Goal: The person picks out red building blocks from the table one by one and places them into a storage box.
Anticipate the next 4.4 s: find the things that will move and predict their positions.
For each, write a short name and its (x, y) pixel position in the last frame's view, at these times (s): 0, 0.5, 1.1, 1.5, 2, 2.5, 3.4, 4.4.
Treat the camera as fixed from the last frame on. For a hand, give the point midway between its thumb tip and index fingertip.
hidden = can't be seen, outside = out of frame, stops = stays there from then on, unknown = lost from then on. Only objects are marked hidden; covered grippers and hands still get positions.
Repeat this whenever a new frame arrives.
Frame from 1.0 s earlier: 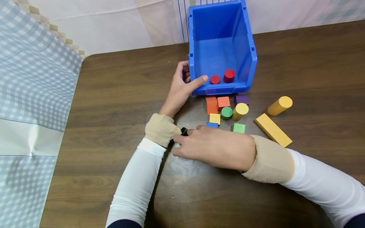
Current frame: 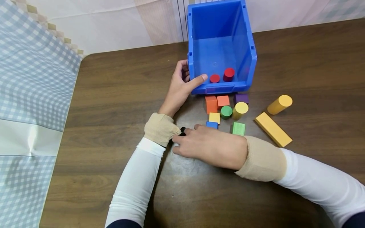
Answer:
right hand: (187, 152) (186, 151) (189, 151) (189, 150) (190, 149) (190, 145) (189, 141) (186, 138)

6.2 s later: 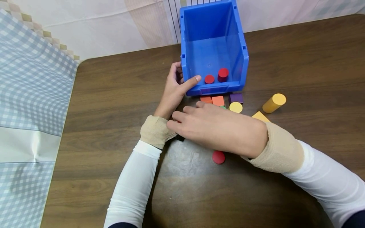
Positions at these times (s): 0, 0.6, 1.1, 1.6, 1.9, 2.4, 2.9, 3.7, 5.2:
red cube block: hidden hidden (186, 120) (187, 115) (188, 114) (190, 111) (191, 107) (192, 97) (204, 69)
right hand: (183, 129) (183, 126) (186, 122) (189, 117) (192, 115) (196, 113) (195, 108) (199, 98) (204, 73)

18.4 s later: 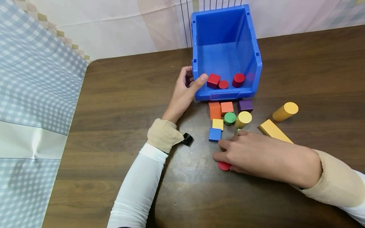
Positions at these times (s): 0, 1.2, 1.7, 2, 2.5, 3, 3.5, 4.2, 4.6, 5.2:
red cylinder block: (224, 165) (223, 166) (222, 164) (219, 163) (218, 163) (216, 163) (216, 161) (218, 157) (218, 151) (220, 143)
right hand: (228, 163) (225, 163) (227, 160) (226, 160) (221, 162) (219, 164) (220, 162) (220, 156) (220, 149) (221, 143)

